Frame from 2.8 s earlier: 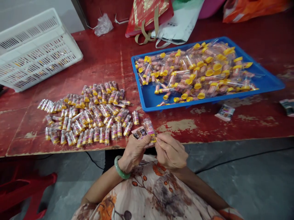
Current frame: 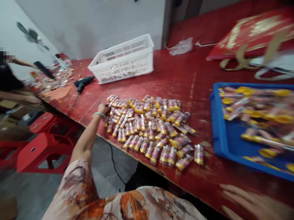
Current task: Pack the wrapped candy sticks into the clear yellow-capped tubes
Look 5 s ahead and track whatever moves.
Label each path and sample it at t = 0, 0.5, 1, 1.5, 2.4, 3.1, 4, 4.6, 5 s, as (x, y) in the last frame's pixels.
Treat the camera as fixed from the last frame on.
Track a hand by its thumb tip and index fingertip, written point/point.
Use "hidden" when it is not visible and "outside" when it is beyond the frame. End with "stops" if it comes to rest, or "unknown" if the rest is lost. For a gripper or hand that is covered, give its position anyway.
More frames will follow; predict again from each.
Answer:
stack of printed plastic sleeves: hidden (138, 125) (180, 154) (183, 157) (189, 160) (199, 167) (200, 171) (204, 177) (200, 176)
clear yellow-capped candy tube: hidden hidden hidden (234, 175) (234, 200) (230, 195) outside outside outside
left hand: (109, 105)/(106, 108) (139, 116)/(141, 119) (196, 159)/(188, 150) (201, 169)/(192, 156) (210, 166)/(199, 163) (213, 166)/(204, 159) (216, 170)/(206, 166) (222, 178)/(212, 172) (213, 171)/(204, 170)

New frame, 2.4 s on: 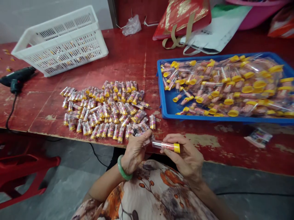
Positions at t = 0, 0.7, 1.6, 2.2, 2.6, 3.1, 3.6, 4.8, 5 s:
stack of printed plastic sleeves: (141, 131) (147, 133) (149, 136) (150, 139) (149, 139) (151, 141) (149, 137) (154, 144) (154, 144)
clear yellow-capped candy tube: (166, 146) (165, 144) (178, 160) (174, 157) (182, 159) (177, 156) (167, 149) (167, 145) (168, 144)
left hand: (152, 130)/(149, 130) (154, 128)/(151, 126) (156, 131)/(153, 131) (159, 134)/(156, 133) (155, 132)/(152, 134) (159, 136)/(157, 137) (164, 141)/(160, 137) (173, 152)/(168, 143) (170, 150)/(167, 143)
right hand: (167, 151)/(168, 144) (163, 147)/(168, 144) (174, 159)/(183, 159) (171, 159)/(177, 157) (177, 158)/(185, 157) (173, 158)/(181, 158) (164, 155)/(166, 151) (174, 156)/(173, 157) (176, 155)/(175, 153)

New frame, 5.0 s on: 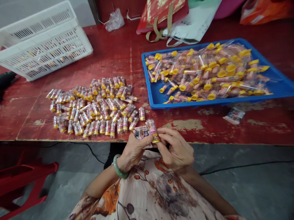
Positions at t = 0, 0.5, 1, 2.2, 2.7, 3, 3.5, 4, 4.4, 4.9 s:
stack of printed plastic sleeves: (141, 133) (141, 134) (142, 133) (137, 136) (132, 134) (128, 133) (123, 131) (138, 127) (135, 124) (136, 127)
clear yellow-capped candy tube: (153, 131) (153, 131) (153, 133) (151, 133) hidden hidden hidden (137, 92) stops
clear yellow-capped candy tube: hidden hidden hidden hidden hidden hidden hidden (190, 95) (160, 140) (155, 138)
left hand: (155, 136)/(153, 131) (155, 138)/(154, 132) (154, 138)/(154, 132) (146, 135)/(146, 136) unknown
right hand: (161, 140)/(158, 138) (161, 140)/(158, 135) (159, 143)/(160, 127) (152, 141)/(153, 124) (133, 99)/(134, 88) (129, 90)/(131, 82) (160, 89)/(157, 87) (184, 96)/(183, 93) (161, 143)/(156, 135) (158, 144)/(157, 137)

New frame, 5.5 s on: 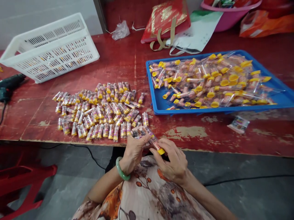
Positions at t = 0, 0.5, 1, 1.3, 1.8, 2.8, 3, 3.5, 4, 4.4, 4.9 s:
stack of printed plastic sleeves: (140, 133) (143, 135) (144, 138) (144, 137) (145, 140) (143, 139) (144, 140) (144, 140) (144, 141) (140, 142) (119, 131)
clear yellow-capped candy tube: (156, 144) (154, 138) (156, 139) (156, 139) (157, 141) (155, 141) (154, 141) (154, 142) (154, 143) (150, 144) (136, 103)
left hand: (152, 133)/(149, 130) (155, 139)/(153, 134) (158, 143)/(155, 137) (157, 141)/(156, 137) (160, 146)/(157, 141) (156, 143)/(156, 140) (156, 145)/(156, 140) (156, 145)/(157, 140) (156, 146)/(157, 141) (151, 144)/(154, 141) (124, 124)/(130, 128)
right hand: (153, 149)/(156, 144) (163, 146)/(159, 142) (164, 147)/(159, 147) (165, 148)/(160, 146) (165, 149)/(160, 148) (161, 150)/(158, 138) (159, 153)/(158, 131) (159, 154)/(157, 134) (157, 153)/(156, 136) (153, 152)/(151, 133) (137, 108)/(133, 95)

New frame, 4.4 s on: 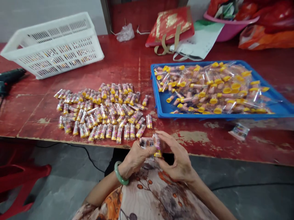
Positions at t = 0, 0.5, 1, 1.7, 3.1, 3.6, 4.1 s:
stack of printed plastic sleeves: (147, 143) (125, 131) (129, 137) (130, 137) (142, 132) (146, 134) hidden
clear yellow-capped candy tube: (157, 145) (142, 104) hidden hidden hidden hidden hidden
clear yellow-capped candy tube: hidden hidden hidden (182, 97) (173, 151) (173, 146) (183, 153)
left hand: (159, 146)/(160, 143) (131, 125)/(136, 128) (131, 130)/(136, 132) (141, 132)/(139, 133) (149, 129)/(148, 127) (153, 128)/(151, 128) unknown
right hand: (159, 155)/(159, 135) (144, 109)/(140, 95) (136, 83)/(137, 80) (177, 94)/(172, 89) (177, 148)/(175, 141) (171, 149)/(178, 146) (178, 144)/(174, 145)

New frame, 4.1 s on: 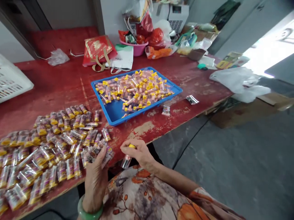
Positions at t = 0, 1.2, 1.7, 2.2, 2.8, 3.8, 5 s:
clear yellow-capped candy tube: (128, 156) (134, 152) (128, 152) (128, 153) (130, 156) (130, 151) (132, 154)
right hand: (121, 151)/(122, 153) (131, 150)/(131, 149) (128, 154)/(128, 150) (128, 151)/(126, 151) (123, 151)/(124, 154) (131, 152)/(129, 150) (132, 153)/(132, 151)

